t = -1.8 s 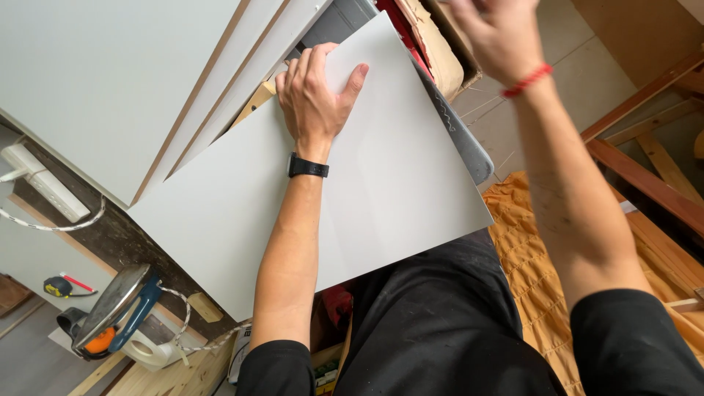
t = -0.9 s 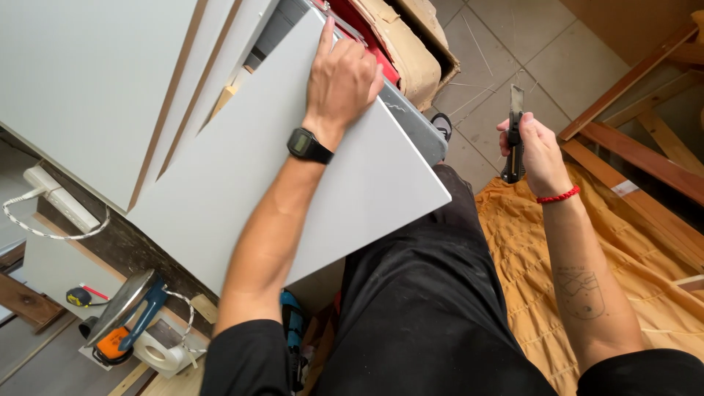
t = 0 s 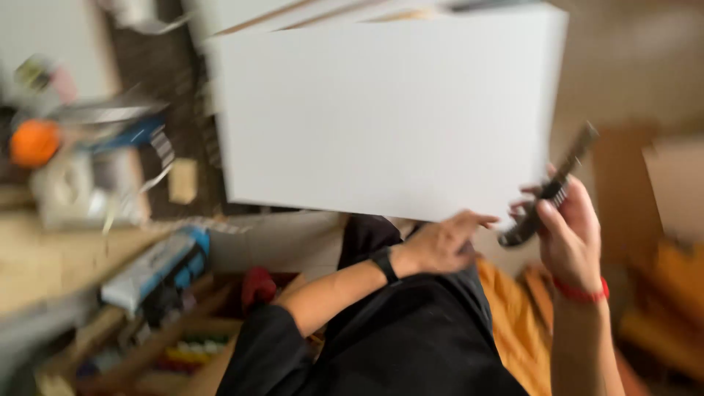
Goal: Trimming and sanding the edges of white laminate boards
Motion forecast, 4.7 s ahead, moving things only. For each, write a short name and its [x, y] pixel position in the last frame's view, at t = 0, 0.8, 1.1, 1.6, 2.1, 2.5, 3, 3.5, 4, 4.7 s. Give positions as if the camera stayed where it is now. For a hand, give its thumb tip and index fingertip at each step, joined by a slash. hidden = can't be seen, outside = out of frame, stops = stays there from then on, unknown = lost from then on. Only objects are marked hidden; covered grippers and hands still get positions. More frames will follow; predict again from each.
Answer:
black utility knife: [548, 189] [203, 176] [199, 174] [192, 172] [192, 172] hidden hidden hidden hidden hidden
gray sanding block: [110, 174] [110, 174] [110, 174] [96, 174] [288, 249] [540, 259] [524, 218] [515, 223] [515, 217] [520, 142]
left hand: [477, 252]/[501, 224] [179, 199]/[148, 192] [130, 195]/[118, 191] [112, 178]/[76, 173] [297, 264]/[278, 227] [449, 132]/[441, 70] [469, 123]/[462, 52] stops
right hand: [544, 203]/[547, 173] [207, 187]/[200, 163] [205, 176]/[191, 157] [192, 217]/[188, 203] [270, 267]/[287, 219] [512, 266]/[553, 239] [499, 238]/[521, 208] [498, 236]/[516, 206] [502, 227]/[515, 195] [502, 168]/[520, 136]

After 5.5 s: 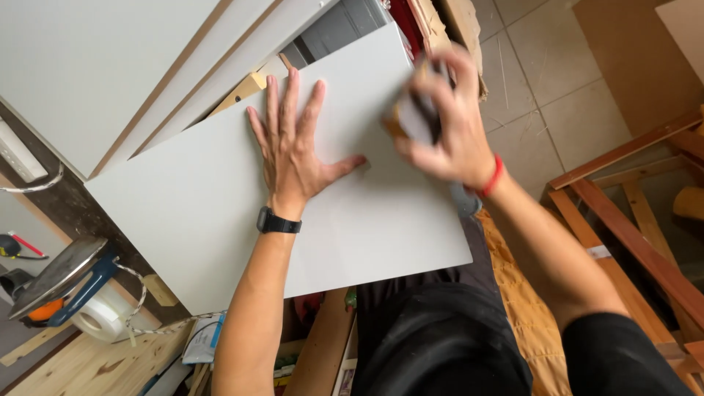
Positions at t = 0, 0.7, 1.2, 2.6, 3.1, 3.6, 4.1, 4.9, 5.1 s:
gray sanding block: [418, 105] [415, 59] [417, 66] [457, 138] [470, 223] [487, 255] [487, 271] [468, 254] [460, 193]
right hand: [400, 147]/[409, 91] [389, 94]/[404, 30] [396, 106]/[411, 46] [426, 178]/[432, 129] [450, 251]/[443, 204] [470, 288]/[462, 241] [473, 303]/[469, 258] [465, 292]/[448, 242] [446, 233]/[452, 184]

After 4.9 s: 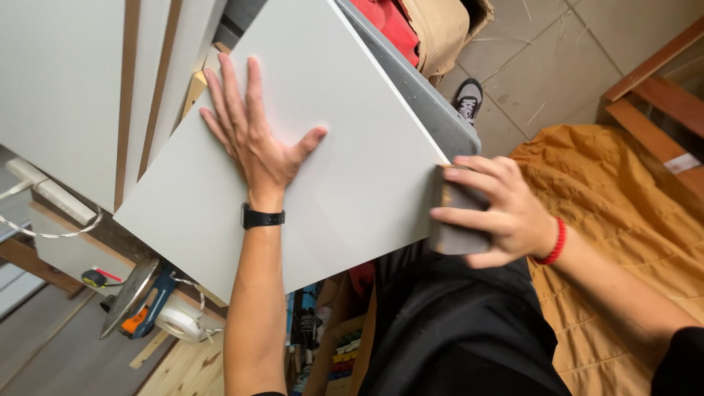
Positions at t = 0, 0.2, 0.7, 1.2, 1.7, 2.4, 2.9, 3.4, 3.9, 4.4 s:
gray sanding block: [460, 210] [436, 143] [389, 98] [332, 20] [322, 6] [528, 260] [565, 297] [562, 301] [564, 295] [571, 295]
left hand: [328, 130]/[249, 62] [328, 129]/[249, 62] [325, 131]/[250, 65] [330, 131]/[253, 67] [329, 131]/[251, 64] [322, 101]/[243, 49] [362, 57]/[359, 22] [451, 210]/[471, 170] [465, 262]/[484, 224] [463, 254]/[500, 232]
right hand: [462, 253]/[435, 201] [430, 191]/[424, 135] [382, 136]/[359, 81] [322, 66]/outside [315, 61]/outside [503, 285]/[512, 240] [531, 308]/[571, 277] [525, 310]/[570, 280] [518, 307]/[574, 274] [537, 305]/[589, 274]

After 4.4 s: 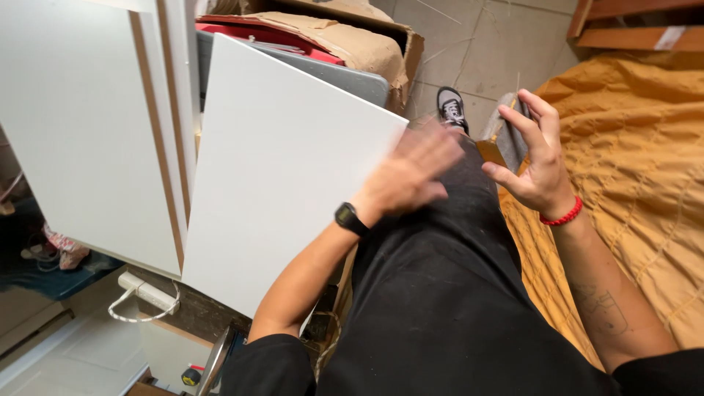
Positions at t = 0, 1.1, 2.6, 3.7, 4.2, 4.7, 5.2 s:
white laminate board: [284, 176] [284, 176] [284, 176] [284, 176] [290, 183] [212, 244] [164, 243]
gray sanding block: [505, 136] [418, 117] [472, 80] [400, 239] [375, 240] [325, 272] [219, 202]
left hand: [439, 180]/[446, 138] [279, 60]/[221, 36] [410, 126]/[430, 113] [199, 180]/[195, 181] [210, 169]/[212, 189] unknown
right hand: [486, 163]/[504, 109] [413, 154]/[420, 100] [469, 115]/[468, 65] [402, 240]/[372, 225] [374, 222]/[361, 229] [324, 257]/[301, 262] [212, 183]/[200, 193]

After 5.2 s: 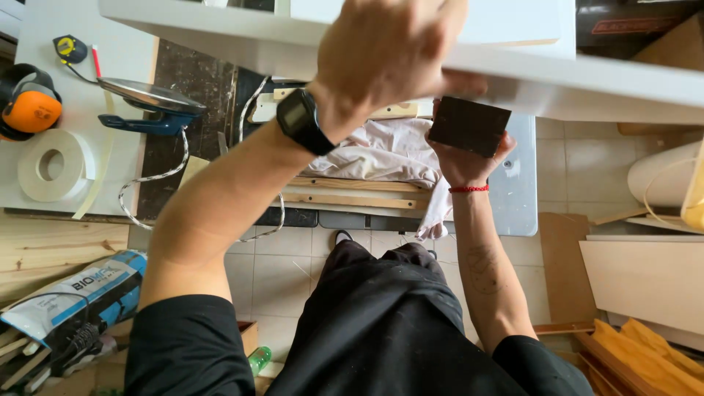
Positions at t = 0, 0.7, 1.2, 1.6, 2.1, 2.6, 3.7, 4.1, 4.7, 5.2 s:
white laminate board: [407, 66] [422, 128] [409, 143] [401, 162] [400, 159] [440, 144] stops
gray sanding block: [469, 125] [491, 188] [505, 228] [548, 265] [560, 287] [564, 254] [556, 238] [564, 212] [554, 206] [558, 146]
right hand: [508, 127]/[469, 106] [482, 118]/[449, 95] [554, 214]/[522, 182] [585, 276]/[555, 234] [574, 296]/[568, 268] [544, 264]/[569, 239] [545, 249]/[551, 224] [552, 239]/[553, 214] [560, 224]/[548, 201] [554, 171]/[551, 153]

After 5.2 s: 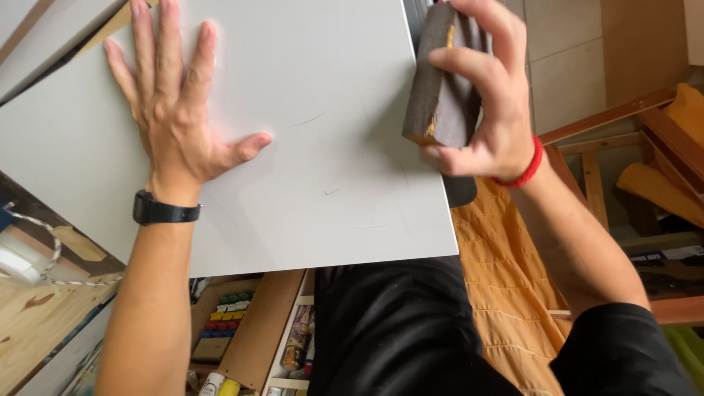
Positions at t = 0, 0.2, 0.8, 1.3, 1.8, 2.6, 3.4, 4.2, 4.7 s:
gray sanding block: [445, 77] [442, 240] outside [396, 94] outside [399, 50] outside outside outside
right hand: [431, 172]/[435, 98] [449, 279]/[423, 233] [379, 76]/outside [379, 153]/[363, 61] [348, 66]/outside [349, 82]/outside outside outside [331, 11]/outside

